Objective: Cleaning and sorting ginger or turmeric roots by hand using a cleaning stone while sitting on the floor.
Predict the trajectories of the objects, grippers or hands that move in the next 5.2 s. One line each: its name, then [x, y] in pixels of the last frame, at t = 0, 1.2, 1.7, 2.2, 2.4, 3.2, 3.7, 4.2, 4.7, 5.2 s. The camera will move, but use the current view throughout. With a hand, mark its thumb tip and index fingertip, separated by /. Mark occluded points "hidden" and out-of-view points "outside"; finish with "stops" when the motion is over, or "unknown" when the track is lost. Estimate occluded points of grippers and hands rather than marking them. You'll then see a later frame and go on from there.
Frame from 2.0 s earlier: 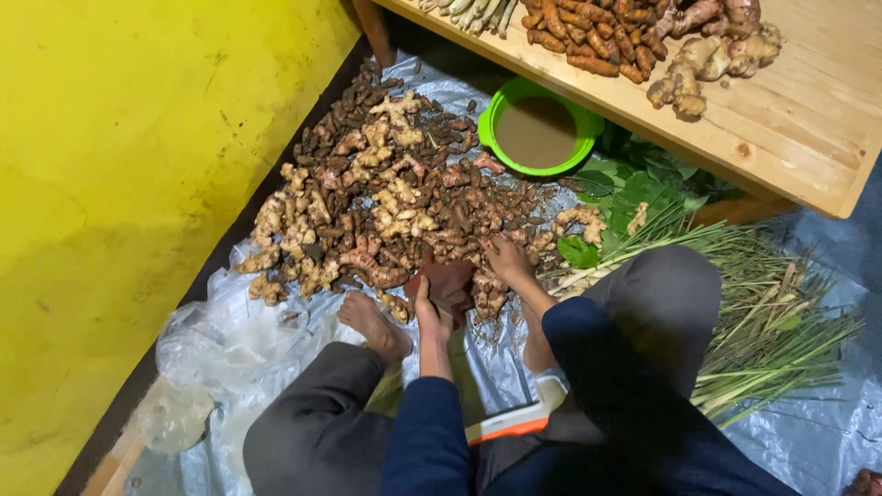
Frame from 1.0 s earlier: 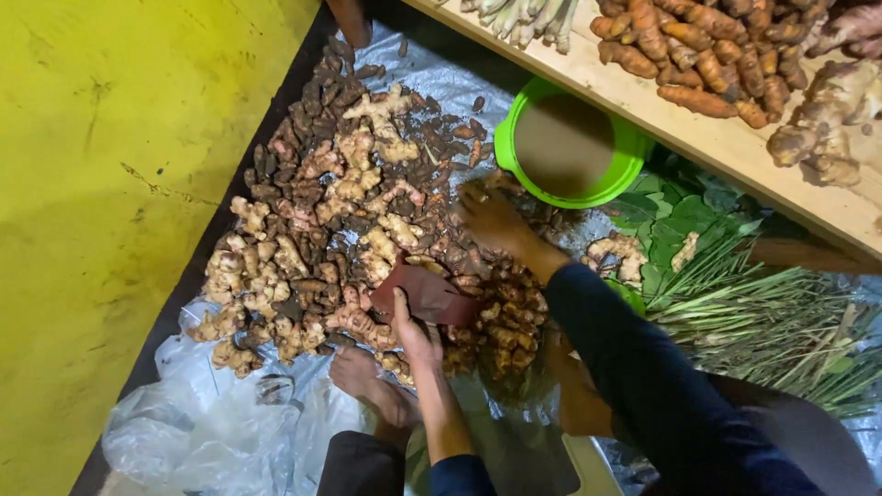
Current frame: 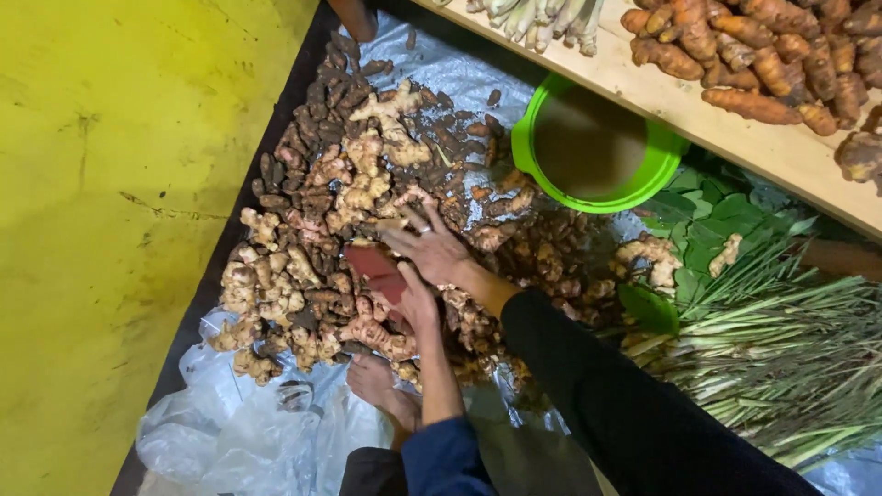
reddish-brown scrubbing cloth: [376, 273] [376, 244] [406, 245] [386, 258] [394, 252] [404, 265] [398, 267] [403, 286] [405, 293] [399, 311]
long turmeric root: hidden hidden hidden hidden hidden [394, 281] [386, 288] [389, 304] [393, 312] [388, 330]
left hand: [403, 257]/[421, 277] [393, 236]/[398, 248] [401, 251]/[412, 256] [359, 250]/[369, 260] [379, 246]/[388, 261] [362, 259]/[377, 269] [352, 265]/[366, 269] [353, 276]/[367, 264] [356, 284]/[380, 272] [352, 310]/[369, 293]
right hand: [406, 261]/[382, 235] [458, 213]/[446, 194] [463, 232]/[459, 224] [450, 241]/[451, 224] [449, 217]/[443, 207] [443, 226]/[437, 189] [438, 231]/[422, 199] [447, 241]/[433, 209] [461, 271]/[471, 251] [468, 258]/[469, 255]

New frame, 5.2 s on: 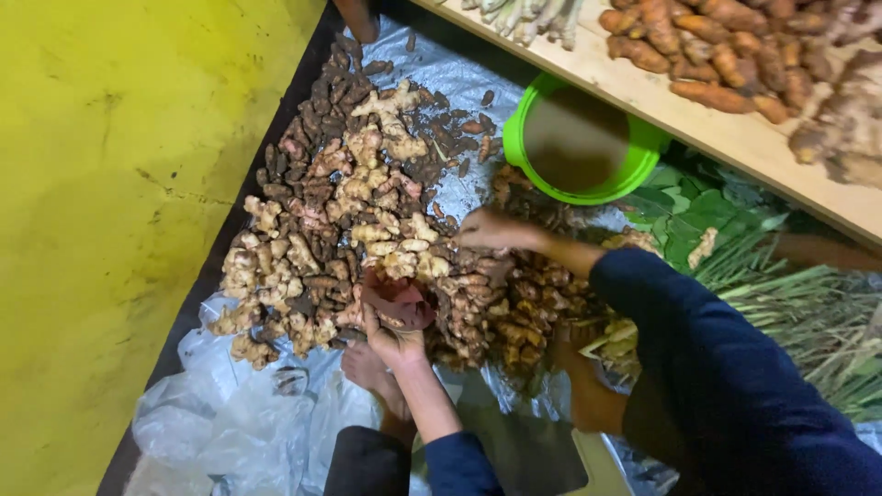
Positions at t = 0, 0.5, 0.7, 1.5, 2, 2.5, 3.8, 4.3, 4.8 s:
reddish-brown scrubbing cloth: [398, 299] [415, 320] [421, 336] [522, 395] [518, 402] [498, 397] [531, 391] [561, 425] [527, 398]
long turmeric root: [387, 317] [398, 341] [411, 346] hidden hidden hidden hidden hidden hidden
left hand: [354, 296]/[370, 283] [376, 332]/[386, 322] [391, 342]/[402, 330] [557, 404]/[553, 377] [552, 425]/[562, 395] [525, 414]/[536, 383] [559, 395]/[543, 372] [569, 413]/[565, 407] [546, 391]/[538, 374]
right hand: [463, 251]/[464, 249] [475, 252]/[481, 243] [498, 285]/[498, 254] [547, 356]/[541, 332] [574, 385]/[562, 348] [546, 383]/[530, 354] [590, 370]/[571, 327] [638, 408]/[593, 364] [572, 373]/[571, 324]

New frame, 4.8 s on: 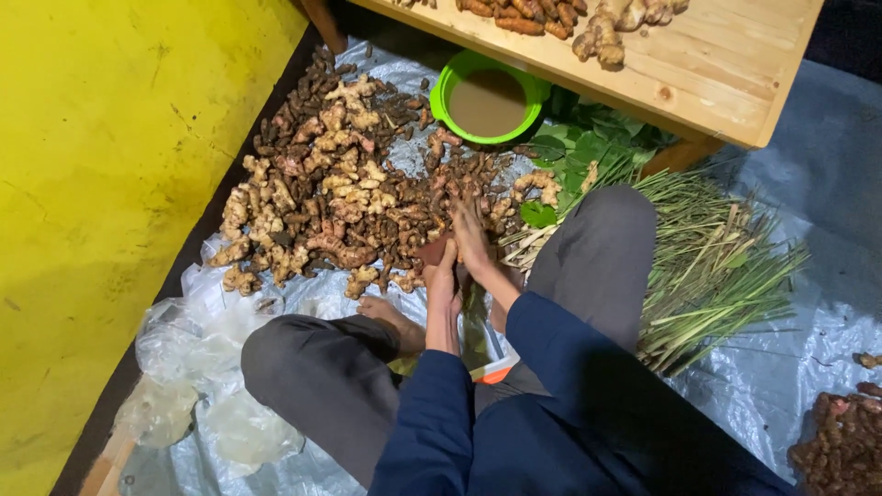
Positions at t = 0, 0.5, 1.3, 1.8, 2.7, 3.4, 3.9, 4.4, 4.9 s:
reddish-brown scrubbing cloth: [436, 251] [442, 254] [433, 245] [436, 255] [436, 254] [430, 247] [443, 249] [446, 257] [454, 257]
long turmeric root: hidden hidden hidden hidden [484, 238] [439, 257] hidden hidden hidden
left hand: [448, 242]/[450, 246] [461, 245]/[456, 250] [450, 248]/[447, 247] [448, 243]/[452, 249] [406, 246]/[422, 241] [418, 246]/[433, 243] [428, 245]/[444, 240] [418, 237]/[428, 247] [430, 240]/[439, 244]
right hand: [455, 211]/[463, 194] [469, 205]/[475, 193] [455, 220]/[453, 205] [456, 227]/[468, 210] [505, 202]/[469, 202] [444, 244]/[437, 222] [445, 250]/[444, 233] [512, 173]/[516, 158] [549, 66]/[547, 45]

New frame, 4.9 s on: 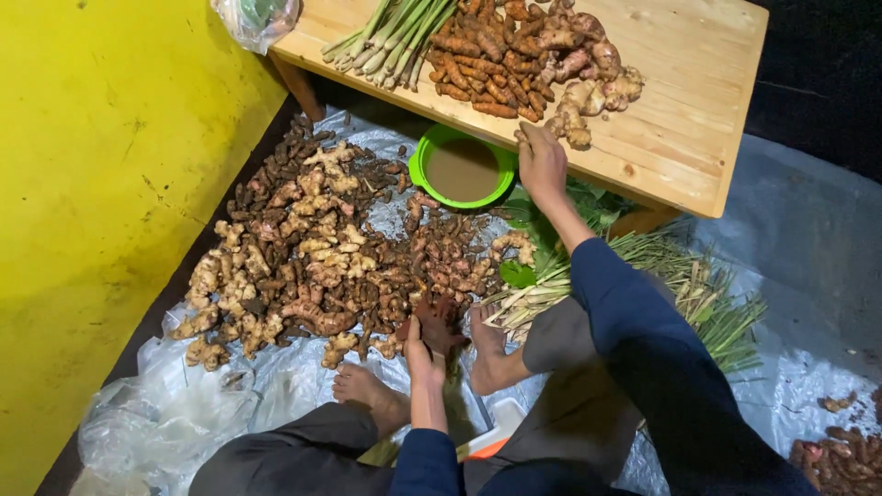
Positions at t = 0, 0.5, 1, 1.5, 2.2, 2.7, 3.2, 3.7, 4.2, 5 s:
reddish-brown scrubbing cloth: [437, 325] [426, 320] [426, 328] [431, 323] [434, 319] [430, 316] [404, 333] [400, 327] [407, 323] [416, 322]
left hand: [413, 310]/[421, 310] [403, 314]/[414, 293] [404, 318]/[415, 299] [408, 318]/[419, 304] [412, 316]/[423, 306] [405, 314]/[425, 305] [387, 329]/[402, 329] [370, 327]/[388, 313] [378, 323]/[395, 311] [425, 315]/[413, 318]
right hand: [523, 144]/[521, 126] [520, 136]/[510, 112] [506, 134]/[505, 92] [505, 117]/[491, 101] [491, 112]/[508, 68] [451, 174]/[455, 131] [402, 374]/[399, 350] [455, 314]/[434, 307] [468, 299]/[435, 303] [467, 292]/[445, 296]

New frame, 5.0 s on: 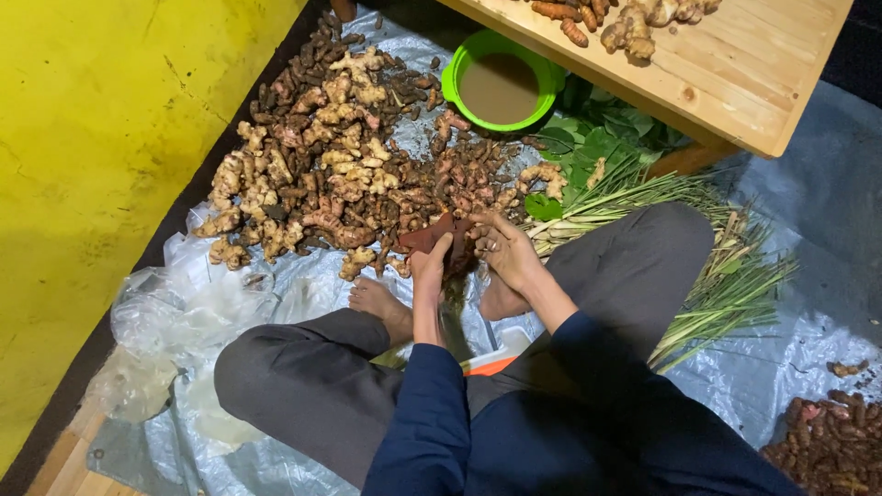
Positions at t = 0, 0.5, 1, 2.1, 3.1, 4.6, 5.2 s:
reddish-brown scrubbing cloth: [441, 241] [446, 241] [475, 260] [451, 235] [467, 249] [454, 236] [456, 235]
left hand: [451, 235]/[437, 239] [465, 241]/[450, 237] [482, 242]/[470, 240] [450, 242]/[449, 225] [470, 258]/[472, 253] [455, 236]/[453, 229] [449, 235]/[454, 233]
right hand: [498, 213]/[474, 216] [482, 216]/[475, 209] [467, 228]/[463, 220] [470, 223]/[461, 209] [480, 242]/[469, 237] [468, 228]/[465, 217] [468, 230]/[468, 216]

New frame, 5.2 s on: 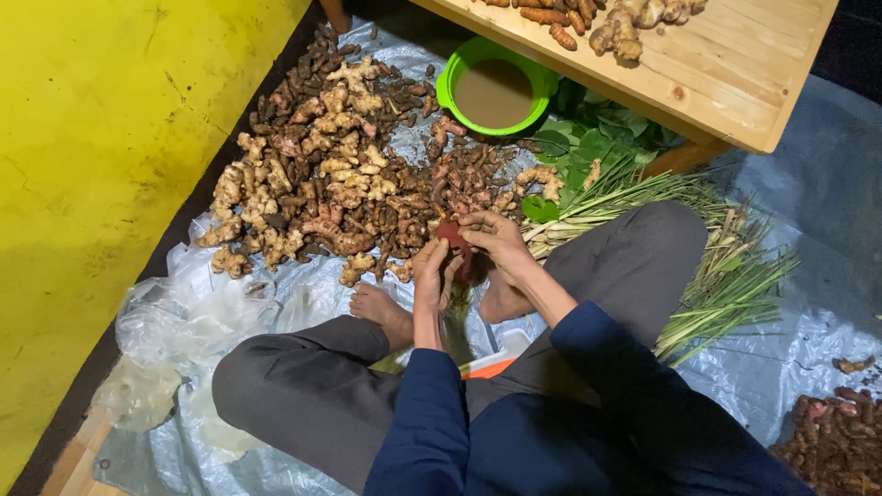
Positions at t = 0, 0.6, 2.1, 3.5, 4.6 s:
reddish-brown scrubbing cloth: [452, 238] [454, 239] [470, 248] [463, 244] [457, 241]
left hand: [445, 238]/[450, 237] [451, 243]/[452, 236] [475, 257]/[472, 258] [463, 243]/[466, 240] [456, 244]/[460, 243]
right hand: [464, 233]/[463, 219] [466, 234]/[459, 217] [480, 242]/[466, 237] [469, 237]/[463, 227] [466, 238]/[461, 229]

